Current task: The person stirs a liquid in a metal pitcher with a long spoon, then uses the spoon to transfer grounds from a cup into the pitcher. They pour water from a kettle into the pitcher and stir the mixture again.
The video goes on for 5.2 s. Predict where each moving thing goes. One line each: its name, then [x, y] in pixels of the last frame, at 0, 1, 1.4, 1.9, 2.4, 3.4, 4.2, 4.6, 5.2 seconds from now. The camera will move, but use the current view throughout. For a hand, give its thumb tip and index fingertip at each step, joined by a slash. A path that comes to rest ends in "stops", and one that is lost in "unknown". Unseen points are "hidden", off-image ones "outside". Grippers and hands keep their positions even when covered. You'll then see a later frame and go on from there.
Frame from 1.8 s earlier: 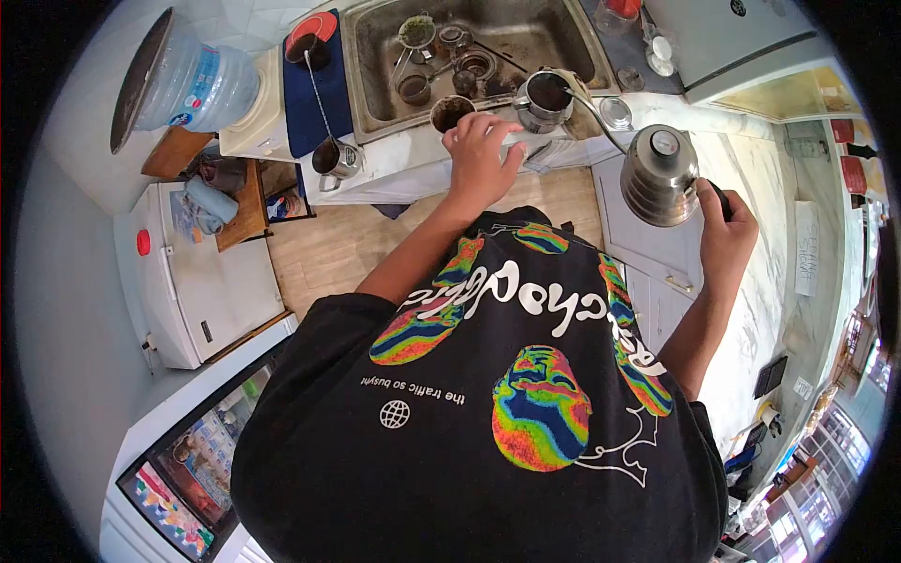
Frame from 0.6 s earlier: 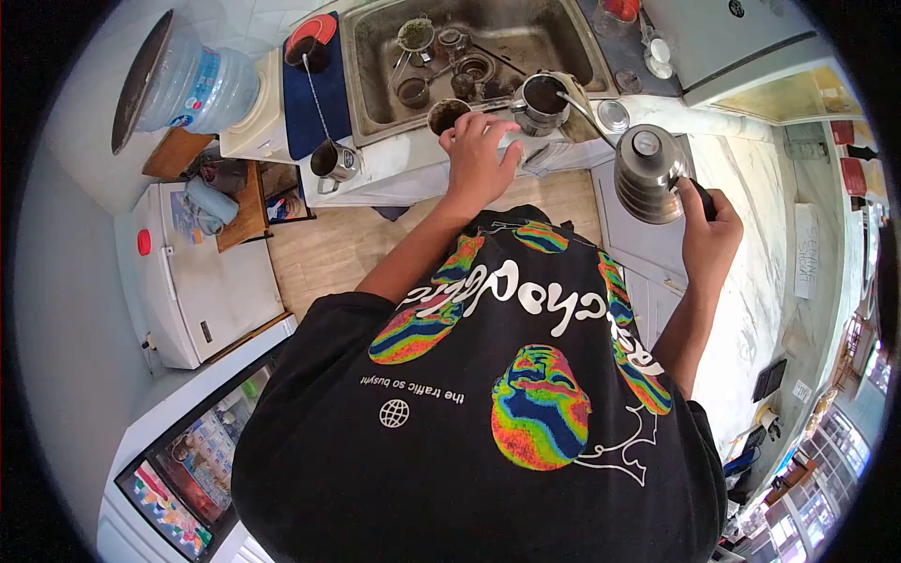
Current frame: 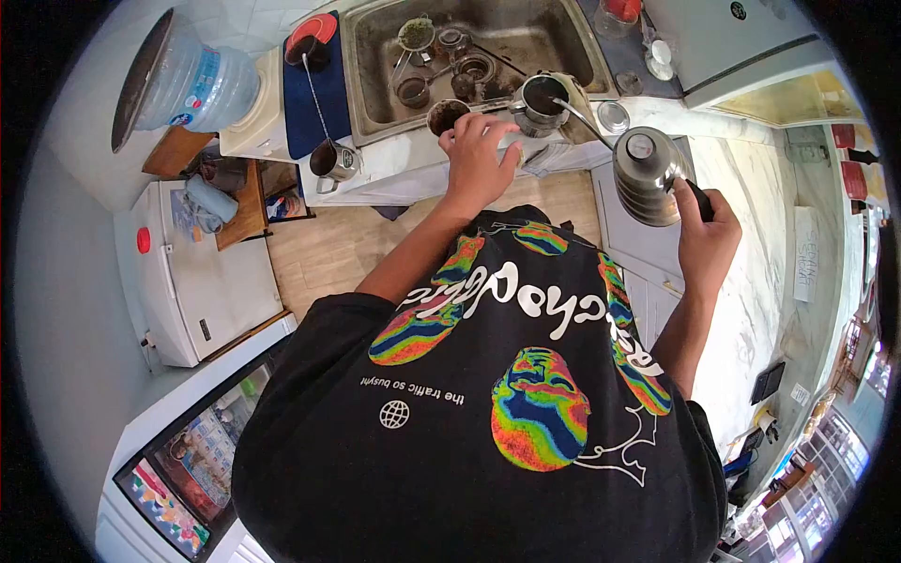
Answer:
steel gooseneck kettle: [650, 176] [654, 180] [651, 181] [648, 184] [649, 192] [322, 24] [260, 41] [281, 62] [294, 77]
left hand: [517, 149]/[515, 133] [520, 155]/[519, 137] [517, 157]/[516, 140] [514, 161]/[512, 145] [480, 174]/[477, 159] [297, 177]/[285, 163] [255, 200]/[245, 191] stops
right hand: [679, 182]/[687, 199] [681, 187]/[689, 201] [685, 188]/[689, 203] [704, 202]/[696, 217] [717, 221]/[708, 233] outside/[406, 2] [281, 2]/[293, 11] [302, 16]/[308, 29] [320, 31]/[323, 45]

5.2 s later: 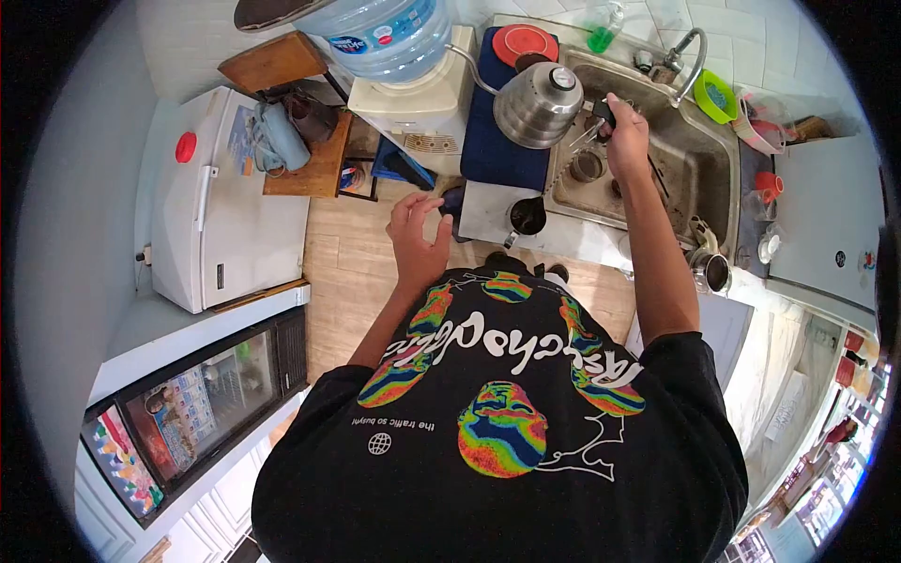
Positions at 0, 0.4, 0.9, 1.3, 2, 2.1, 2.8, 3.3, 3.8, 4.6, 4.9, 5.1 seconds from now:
steel gooseneck kettle: [538, 104] [537, 116] [528, 135] stops
long metal bar spoon: [560, 175] [560, 175] [560, 175] [560, 175] [560, 177] [557, 178] [611, 244] [717, 312] [759, 342] [757, 331] [758, 339] [758, 331]
left hand: [449, 220]/[440, 202] [451, 220]/[442, 201] [455, 222]/[447, 203] [454, 222]/[446, 202] [469, 222]/[462, 202] [477, 225]/[471, 205] [509, 243]/[499, 206] [561, 258]/[561, 224] [688, 294]/[695, 272] [695, 278]/[696, 265] stops
right hand: [610, 95]/[606, 112] [607, 108]/[603, 126] [586, 130]/[581, 147] [581, 135]/[575, 153] [582, 135]/[583, 142] [576, 140]/[578, 145] [622, 240]/[611, 241] [746, 343]/[733, 325] [766, 353]/[759, 343] [759, 333]/[755, 330] [761, 340]/[758, 337] [760, 331]/[757, 328]

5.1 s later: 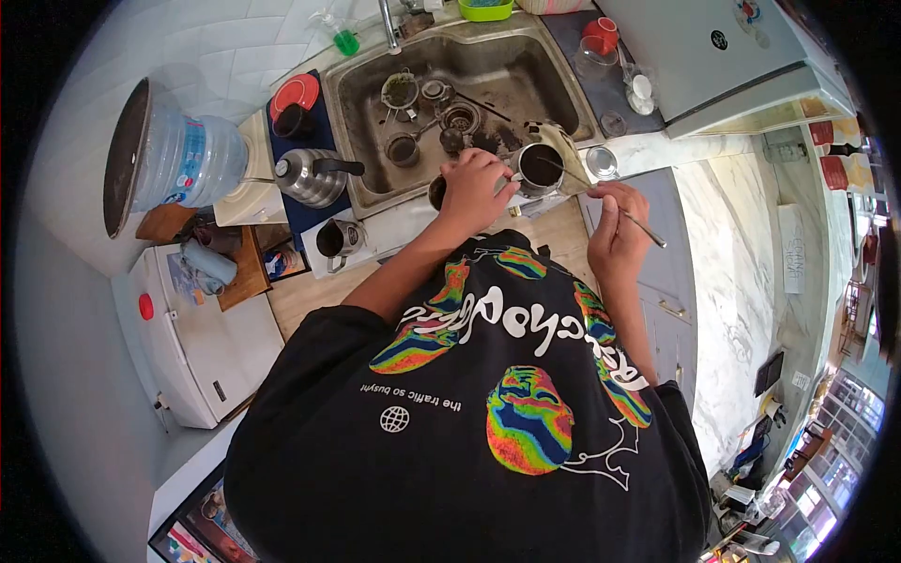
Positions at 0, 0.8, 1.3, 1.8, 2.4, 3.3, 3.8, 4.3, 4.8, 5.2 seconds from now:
long metal bar spoon: [601, 196] [588, 207] [590, 203] [598, 201] [596, 215] [592, 215] [588, 214] [592, 207] stops
right hand: [606, 194]/[599, 194] [589, 207]/[582, 206] [590, 201]/[583, 200] [600, 202]/[593, 202] [597, 213]/[591, 214] [592, 211]/[584, 213] [589, 211]/[581, 209] [589, 203]/[583, 203] stops

